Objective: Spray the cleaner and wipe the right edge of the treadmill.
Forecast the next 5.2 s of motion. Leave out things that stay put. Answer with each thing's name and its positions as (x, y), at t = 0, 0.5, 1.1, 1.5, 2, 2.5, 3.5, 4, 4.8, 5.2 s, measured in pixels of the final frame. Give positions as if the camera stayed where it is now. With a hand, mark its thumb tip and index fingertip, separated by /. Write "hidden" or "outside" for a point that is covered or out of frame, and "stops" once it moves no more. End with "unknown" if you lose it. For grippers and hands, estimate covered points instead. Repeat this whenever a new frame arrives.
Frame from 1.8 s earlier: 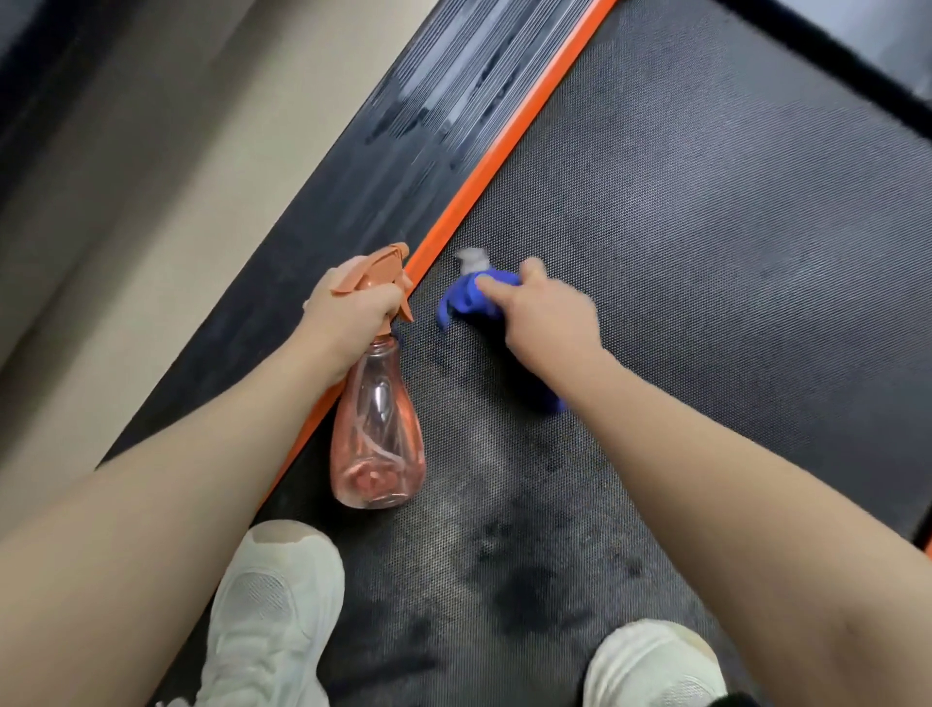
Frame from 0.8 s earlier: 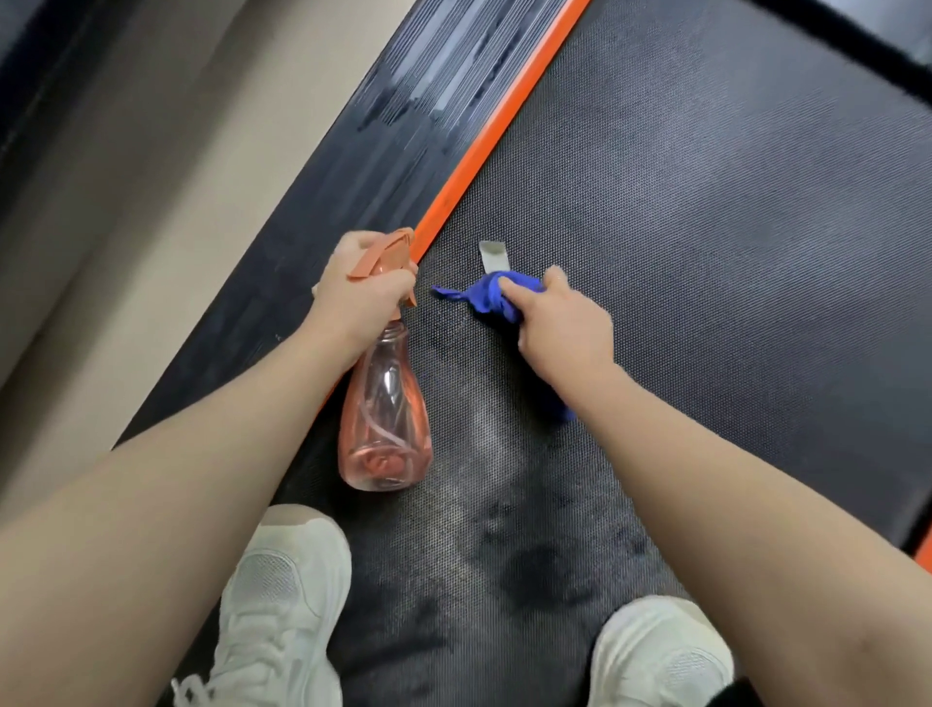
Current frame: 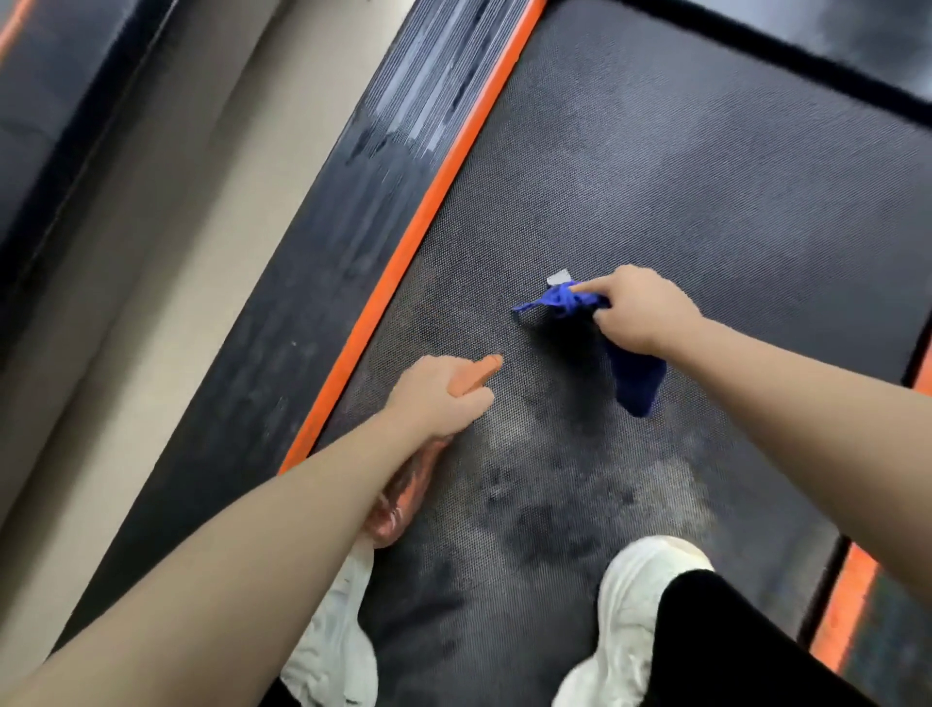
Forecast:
orange translucent spray bottle: (419, 464) (413, 453) (369, 404) (352, 400) (347, 399) (336, 388) (263, 420) (207, 471) (170, 497) (304, 502)
blue cleaning cloth: (604, 324) (614, 322) (527, 263) (437, 286) (442, 300) (434, 300) (373, 228) (307, 271) (343, 304) (539, 390)
left hand: (488, 392)/(472, 403) (486, 377)/(473, 381) (383, 315)/(370, 308) (363, 325)/(371, 312) (376, 323)/(366, 309) (351, 331)/(382, 288) (276, 326)/(289, 295) (250, 369)/(261, 354) (225, 403)/(265, 385) (383, 438)/(407, 434)
right hand: (603, 304)/(568, 287) (615, 318)/(611, 282) (546, 276)/(529, 246) (455, 286)/(434, 269) (463, 300)/(435, 276) (453, 309)/(434, 281) (394, 245)/(378, 203) (329, 268)/(291, 240) (358, 319)/(328, 283) (557, 406)/(537, 359)

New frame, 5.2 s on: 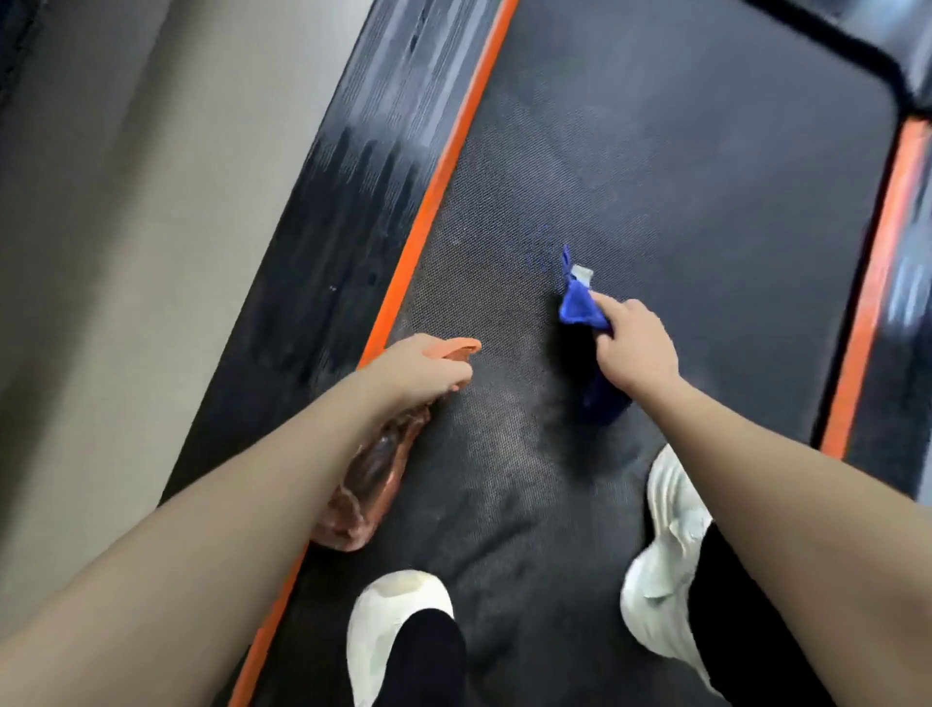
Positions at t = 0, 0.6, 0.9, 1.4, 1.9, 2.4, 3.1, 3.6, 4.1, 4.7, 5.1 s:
orange translucent spray bottle: (386, 449) (481, 466) (462, 430) (435, 424) (398, 418) (409, 413) (456, 437) (480, 447) (563, 436) (618, 460) (610, 462)
blue cleaning cloth: (587, 318) (675, 357) (583, 345) (490, 349) (418, 329) (462, 355) (602, 303) (619, 353) (646, 414) (666, 418) (675, 434)
left hand: (464, 372)/(475, 370) (586, 409)/(556, 412) (530, 348)/(513, 350) (459, 336)/(463, 320) (397, 340)/(408, 298) (403, 325)/(412, 304) (500, 371)/(480, 336) (533, 363)/(528, 359) (619, 407)/(656, 352) (707, 394)/(701, 397) (705, 436)/(673, 396)
right hand: (609, 330)/(580, 289) (692, 374)/(684, 332) (597, 371)/(590, 325) (508, 370)/(483, 318) (436, 345)/(419, 326) (474, 351)/(440, 318) (621, 312)/(603, 271) (636, 356)/(618, 316) (663, 413)/(634, 383) (684, 424)/(660, 389) (694, 448)/(670, 417)

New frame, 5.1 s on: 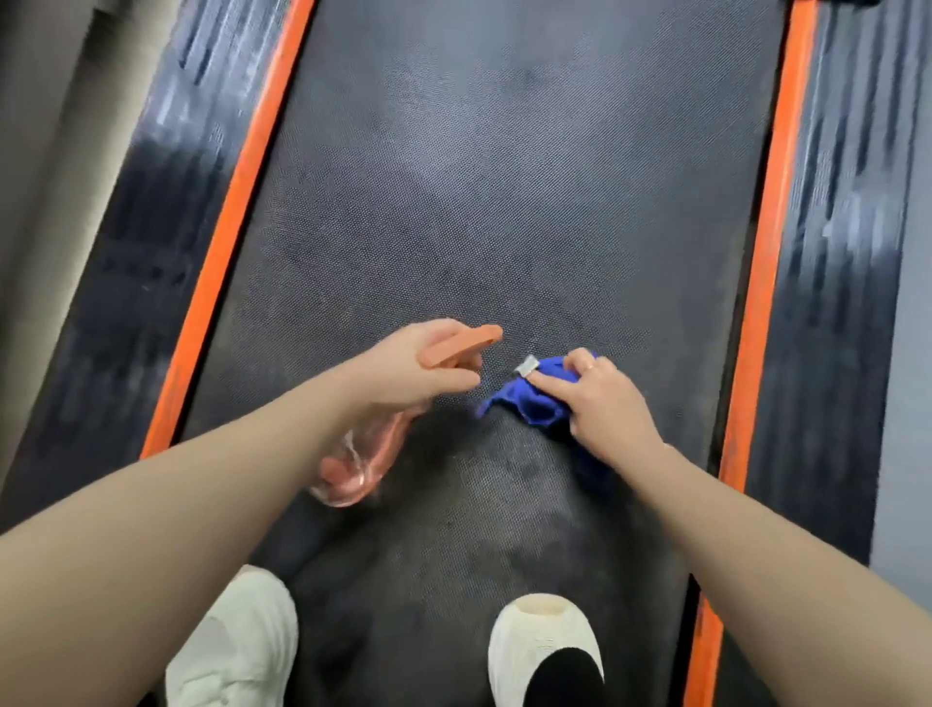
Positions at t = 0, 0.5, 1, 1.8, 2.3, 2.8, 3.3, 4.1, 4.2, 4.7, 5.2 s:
orange translucent spray bottle: (387, 426) (390, 441) (373, 433) (422, 445) (528, 392) (508, 372) (452, 403) (382, 444) (371, 446) (397, 455) (448, 457)
blue cleaning cloth: (543, 399) (511, 394) (496, 406) (584, 416) (633, 362) (654, 322) (521, 347) (497, 354) (468, 409) (493, 436) (572, 429)
left hand: (481, 382)/(484, 349) (490, 374)/(478, 365) (450, 331)/(441, 338) (521, 355)/(511, 346) (616, 293)/(601, 302) (565, 268)/(564, 280) (508, 312)/(499, 324) (440, 364)/(448, 359) (445, 373)/(446, 365) (481, 399)/(476, 389) (541, 397)/(543, 399)
right hand: (569, 413)/(533, 381) (520, 383)/(494, 350) (509, 399)/(483, 365) (609, 430)/(578, 397) (658, 374)/(635, 348) (684, 335)/(669, 282) (549, 366)/(527, 324) (505, 380)/(497, 349) (480, 435)/(468, 419) (514, 468)/(490, 438) (596, 438)/(575, 420)

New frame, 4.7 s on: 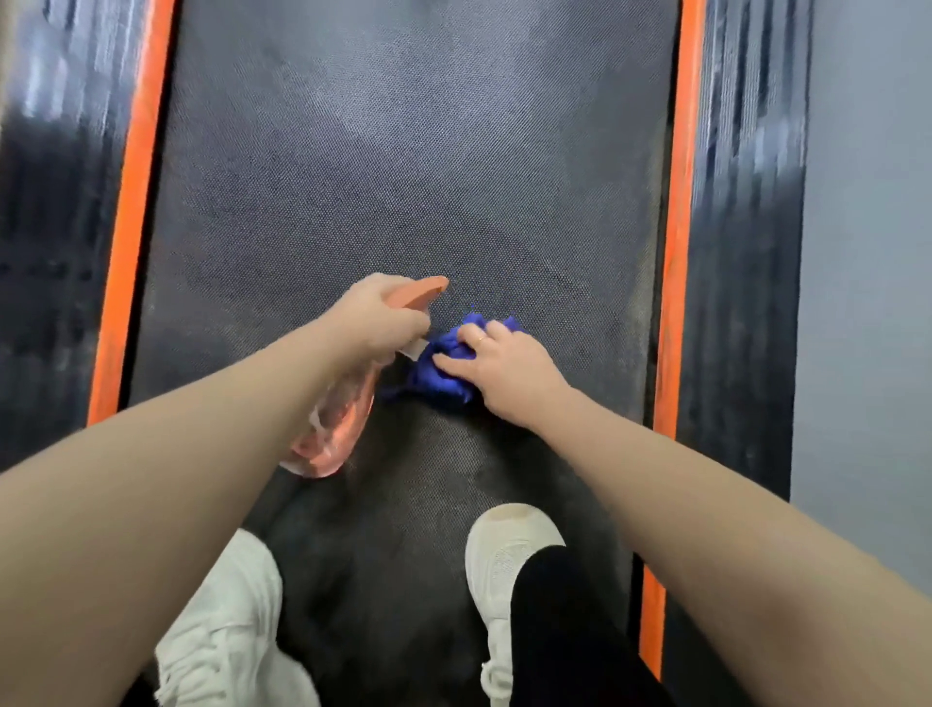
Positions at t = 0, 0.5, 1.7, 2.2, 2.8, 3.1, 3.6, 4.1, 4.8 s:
orange translucent spray bottle: (354, 389) (406, 385) (248, 371) (196, 430) (229, 486) (156, 453) (123, 438) (127, 437) (143, 433)
blue cleaning cloth: (451, 364) (526, 346) (466, 227) (371, 301) (355, 277) (256, 344) (205, 346) (159, 335) (189, 333)
left hand: (428, 322)/(426, 317) (489, 315)/(492, 318) (307, 288)/(310, 292) (192, 317)/(185, 302) (262, 385)/(247, 402) (138, 349)/(156, 355) (116, 355)/(83, 303) (85, 351)/(62, 315) (99, 346)/(84, 306)
right hand: (476, 392)/(449, 367) (548, 349)/(529, 339) (486, 232)/(482, 215) (383, 295)/(366, 276) (372, 276)/(350, 256) (278, 347)/(253, 326) (215, 348)/(185, 332) (157, 336)/(149, 325) (204, 332)/(173, 307)

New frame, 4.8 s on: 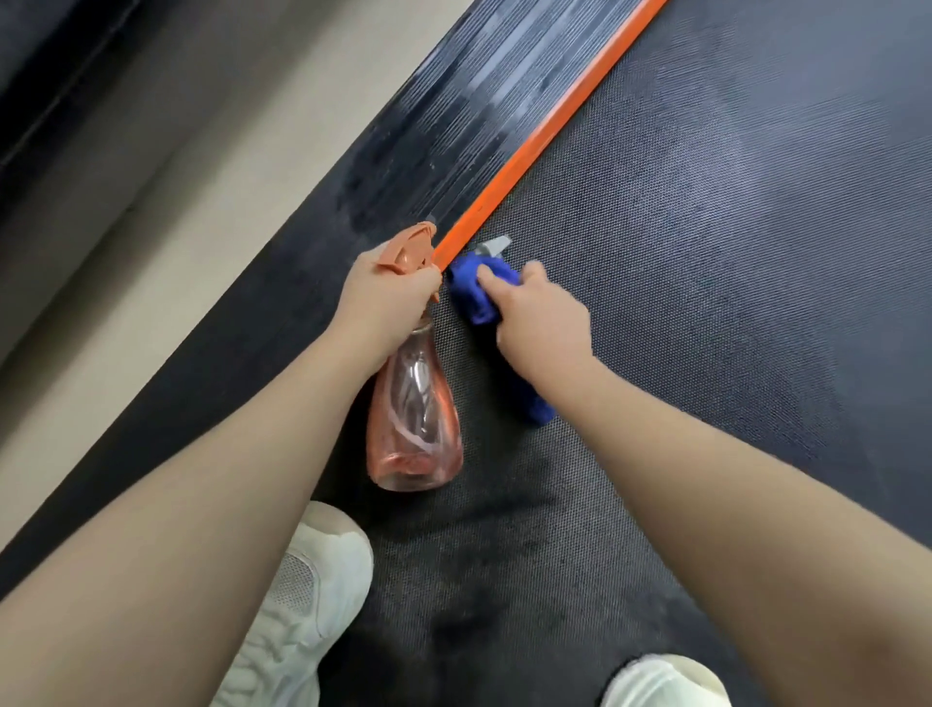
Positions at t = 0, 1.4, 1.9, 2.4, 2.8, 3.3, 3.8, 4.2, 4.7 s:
orange translucent spray bottle: (412, 372) (474, 419) (501, 447) (600, 477) (706, 479) (741, 481) (731, 459) (596, 445) (489, 433)
blue cleaning cloth: (485, 296) (657, 392) (686, 431) (770, 485) (890, 446) (907, 484) (731, 466) (818, 431) (711, 380)
left hand: (435, 272)/(442, 225) (569, 379)/(590, 353) (605, 401)/(602, 395) (715, 446)/(697, 433) (827, 456)/(811, 431) (857, 457)/(832, 427) (813, 415)/(838, 389) (699, 423)/(695, 378) (548, 378)/(591, 301)
right hand: (503, 305)/(486, 263) (661, 425)/(652, 377) (701, 454)/(681, 400) (788, 525)/(770, 468) (928, 492)/(907, 433) (920, 522)/(898, 478) (730, 511)/(716, 468) (817, 466)/(796, 430) (718, 413)/(711, 366)

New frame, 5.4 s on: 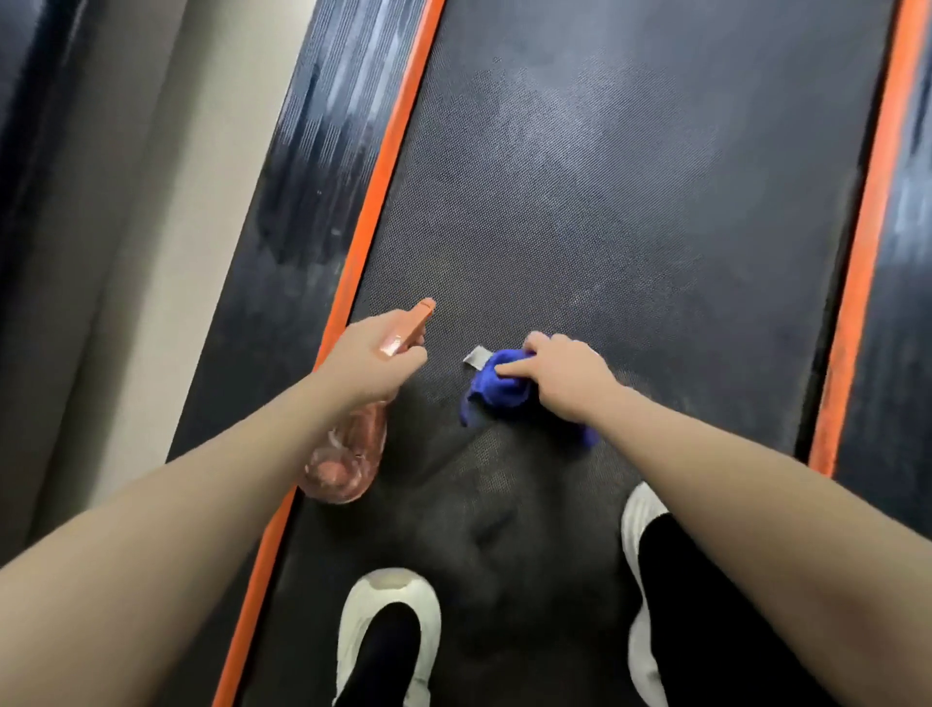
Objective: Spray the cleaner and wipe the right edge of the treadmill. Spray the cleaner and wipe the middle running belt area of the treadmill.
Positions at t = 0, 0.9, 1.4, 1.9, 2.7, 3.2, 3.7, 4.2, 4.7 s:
orange translucent spray bottle: (361, 415) (501, 462) (622, 373) (646, 385) (657, 393) (787, 413) (735, 385) (744, 392) (694, 455)
blue cleaning cloth: (507, 382) (729, 453) (642, 357) (708, 342) (742, 363) outside (842, 314) (845, 379) (750, 489)
left hand: (424, 347)/(426, 340) (607, 429)/(585, 428) (683, 321)/(684, 312) (728, 332)/(724, 329) (730, 348)/(735, 337) (832, 423)/(835, 421) (814, 341)/(787, 339) (818, 351)/(802, 350) (778, 433)/(769, 420)
right hand: (523, 366)/(495, 353) (763, 470)/(746, 425) (667, 374)/(644, 360) (741, 352)/(708, 331) (770, 383)/(747, 358) outside (861, 327)/(838, 316) (865, 382)/(848, 379) (782, 472)/(759, 461)

